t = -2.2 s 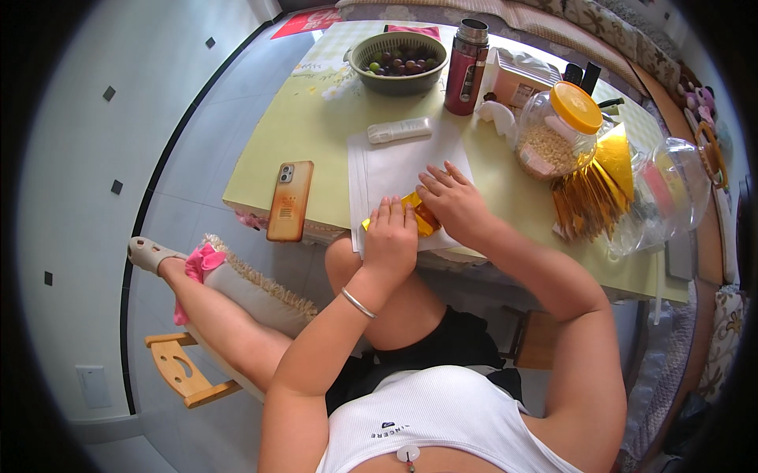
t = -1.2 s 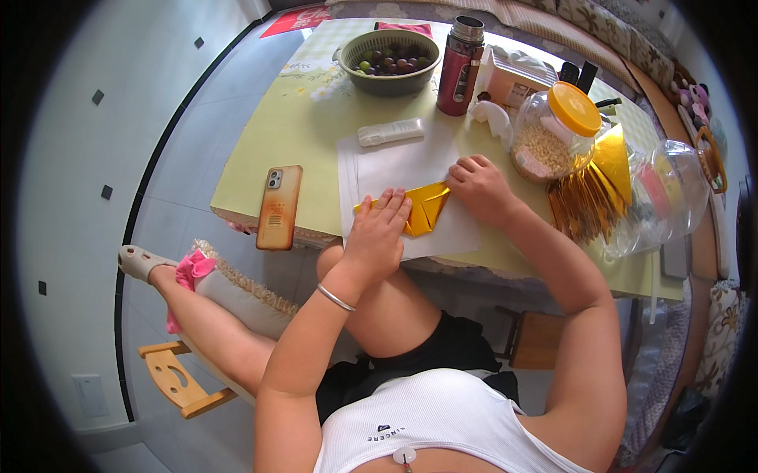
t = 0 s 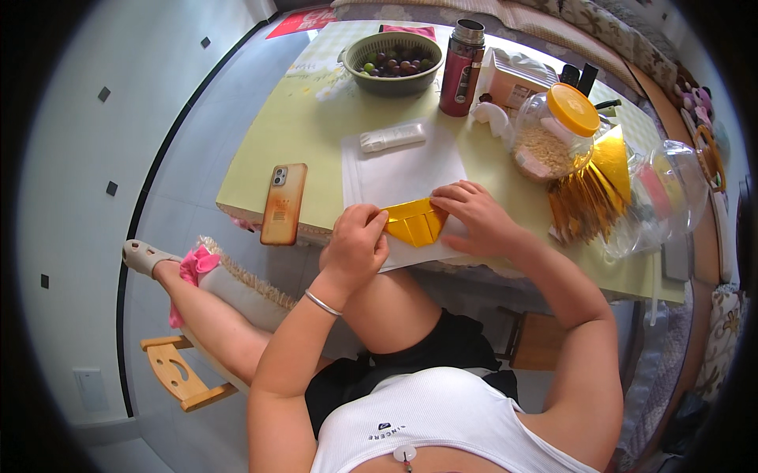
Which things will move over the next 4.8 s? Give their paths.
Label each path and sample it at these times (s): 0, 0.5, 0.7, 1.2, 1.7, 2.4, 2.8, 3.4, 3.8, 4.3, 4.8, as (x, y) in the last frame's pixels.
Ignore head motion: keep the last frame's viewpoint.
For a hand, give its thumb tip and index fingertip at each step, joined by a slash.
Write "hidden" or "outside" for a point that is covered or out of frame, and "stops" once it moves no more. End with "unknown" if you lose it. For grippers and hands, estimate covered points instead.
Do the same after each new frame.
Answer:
gold foil paper sheet: (413, 222) (409, 232) (403, 208) (373, 202) (354, 220) (341, 246) (333, 261) (351, 273) (407, 263) (625, 155) (596, 150)
left hand: (379, 234)/(385, 212) (371, 234)/(375, 220) (362, 220)/(362, 215) (333, 232)/(324, 224) (318, 250)/(308, 246) (295, 273)/(293, 268) (290, 286)/(285, 274) (303, 296)/(303, 293) (365, 292)/(360, 289) (404, 300)/(405, 285) (395, 301)/(397, 295)
right hand: (447, 238)/(435, 200) (447, 238)/(436, 211) (445, 217)/(438, 200) (426, 200)/(435, 182) (407, 218)/(416, 205) (406, 241)/(400, 236) (399, 250)/(391, 243) (418, 259)/(414, 260) (475, 240)/(466, 233) (637, 113)/(636, 108) (606, 121)/(603, 116)

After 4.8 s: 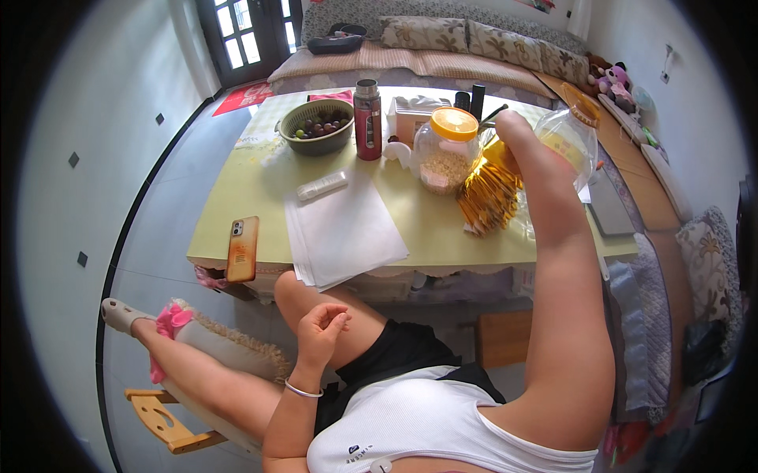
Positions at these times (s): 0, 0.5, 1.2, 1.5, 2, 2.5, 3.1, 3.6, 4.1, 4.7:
left hand: (345, 314)/(346, 309) (345, 314)/(347, 310) (335, 285)/(331, 268) (328, 277)/(327, 270) (317, 250)/(308, 238) (315, 240)/(299, 221) (348, 261)/(351, 231) (324, 269)/(314, 238) (303, 226)/(301, 220) (299, 220)/(300, 219)
right hand: (501, 127)/(499, 124) (501, 133)/(500, 129) (408, 218)/(413, 212) (382, 271)/(373, 252) (386, 218)/(390, 219) (380, 212)/(392, 215) (376, 213)/(386, 198) (388, 235)/(384, 206) (379, 211)/(381, 193) (379, 209)/(381, 193)

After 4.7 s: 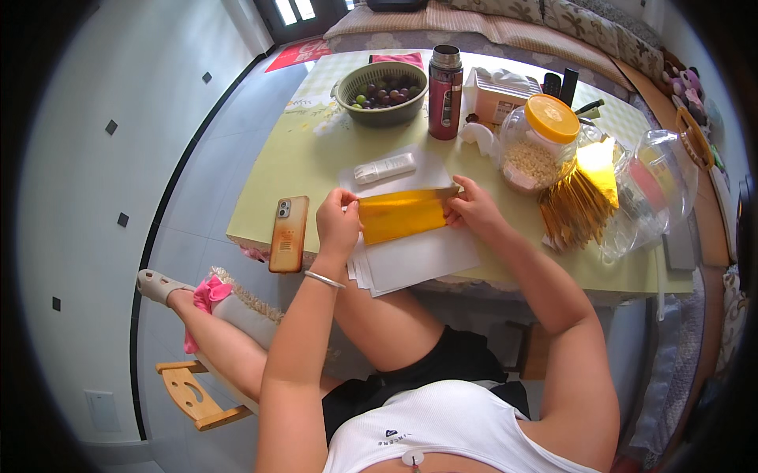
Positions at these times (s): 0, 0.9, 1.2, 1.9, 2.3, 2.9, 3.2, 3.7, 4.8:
gold foil paper sheet: (404, 215) (411, 225) (416, 227) (422, 225) (409, 231) (413, 230) (410, 229) (411, 227) (414, 194)
left hand: (354, 204)/(355, 203) (372, 225)/(367, 233) (375, 235)/(365, 239) (389, 238)/(405, 222) (371, 245)/(388, 228) (395, 268)/(382, 240) (380, 242)/(378, 240) (392, 245)/(388, 236) (398, 240)/(399, 220)
right hand: (448, 199)/(451, 178) (454, 207)/(459, 216) (456, 215)/(462, 219) (452, 219)/(450, 195) (428, 269)/(427, 221) (454, 243)/(452, 212) (441, 234)/(436, 219) (439, 227)/(435, 218) (443, 249)/(438, 243)

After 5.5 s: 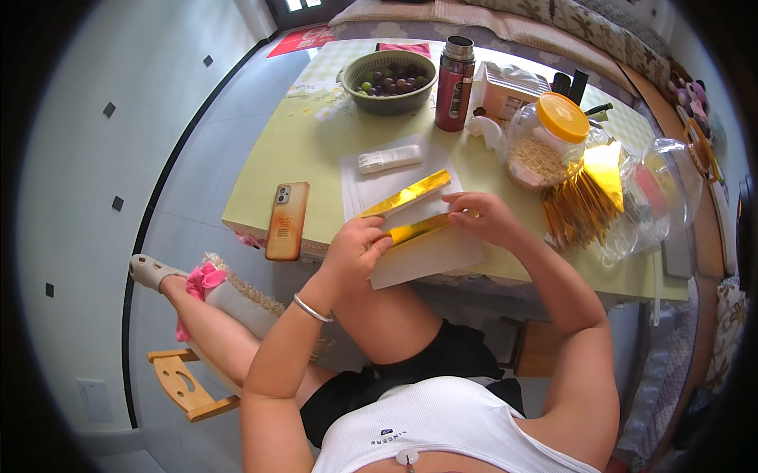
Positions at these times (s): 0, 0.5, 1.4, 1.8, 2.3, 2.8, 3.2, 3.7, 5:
gold foil paper sheet: (410, 210) (402, 214) (396, 206) (398, 205) (402, 199) (402, 208) (403, 205) (402, 203) (396, 195)
stack of white-backed paper sheets: (420, 251) (420, 251) (420, 251) (420, 251) (420, 251) (403, 239) (416, 244) stops
left hand: (387, 247)/(385, 239) (373, 228)/(367, 232) (420, 256)/(387, 214) (419, 256)/(396, 213) (418, 265)/(395, 217) (383, 248)/(366, 204) (404, 239)/(402, 227) (413, 235)/(406, 228) (405, 216)/(397, 222)
right hand: (448, 221)/(449, 219) (429, 195)/(433, 193) (422, 185)/(429, 179) (425, 185)/(432, 177) (399, 258)/(391, 212) (440, 248)/(444, 215) (442, 239)/(442, 232) (439, 227)/(442, 225) unknown

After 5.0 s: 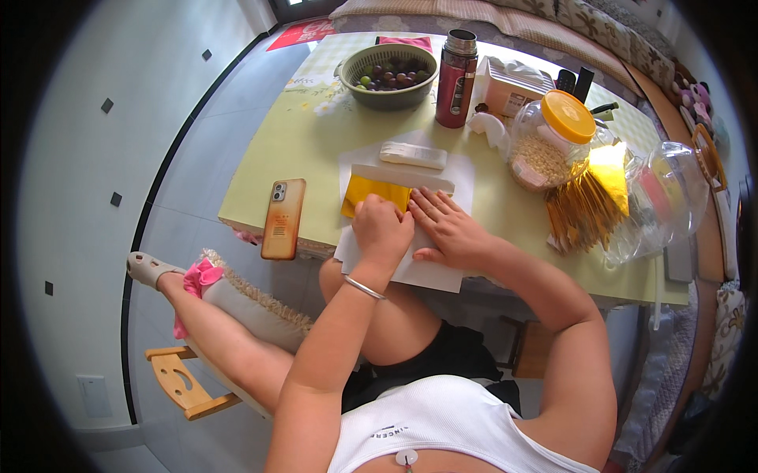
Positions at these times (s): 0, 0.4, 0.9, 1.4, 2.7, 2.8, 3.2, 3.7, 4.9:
gold foil paper sheet: (396, 193) (392, 208) (395, 223) (394, 218) (406, 222) (409, 221) (418, 220) (418, 222) (392, 216)
left hand: (405, 215)/(397, 221) (369, 244)/(375, 230) (376, 254)/(381, 246) (376, 224)/(367, 201) (383, 215)/(375, 190) (386, 219)/(382, 195) (397, 230)/(398, 208) (416, 253)/(403, 214) (357, 237)/(353, 232)

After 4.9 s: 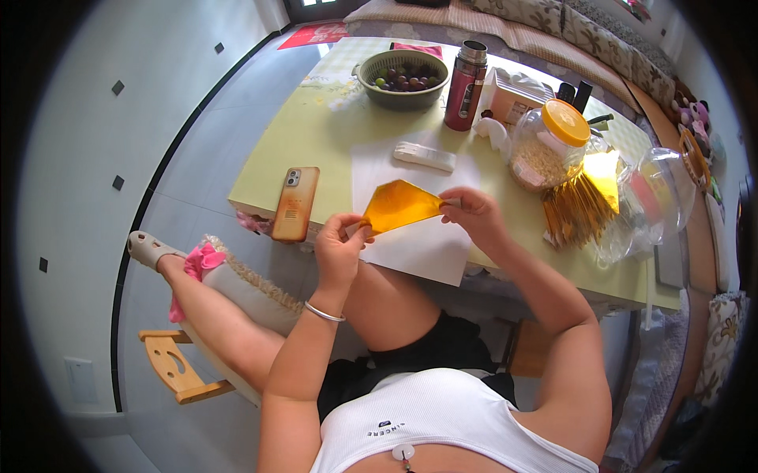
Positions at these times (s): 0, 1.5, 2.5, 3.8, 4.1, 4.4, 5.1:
gold foil paper sheet: (400, 206) (391, 227) (594, 161) (603, 175) stops
gold foil paper sheet: hidden hidden hidden (410, 214) (413, 207) (428, 234) (414, 196)
stack of white-backed paper sheets: (413, 238) (413, 238) (413, 238) (409, 208) (411, 201) (409, 194) (409, 194)
left hand: (366, 224)/(363, 219) (354, 254)/(347, 253) (464, 271)/(468, 266) (393, 265)/(398, 240) (401, 255)/(398, 245) (398, 233)/(396, 232) (369, 201)/(361, 191)
right hand: (442, 211)/(441, 198) (445, 217)/(443, 215) (615, 127)/(612, 129) (437, 193)/(455, 162) (433, 182)/(443, 152) (446, 236)/(438, 215) (456, 202)/(464, 208)

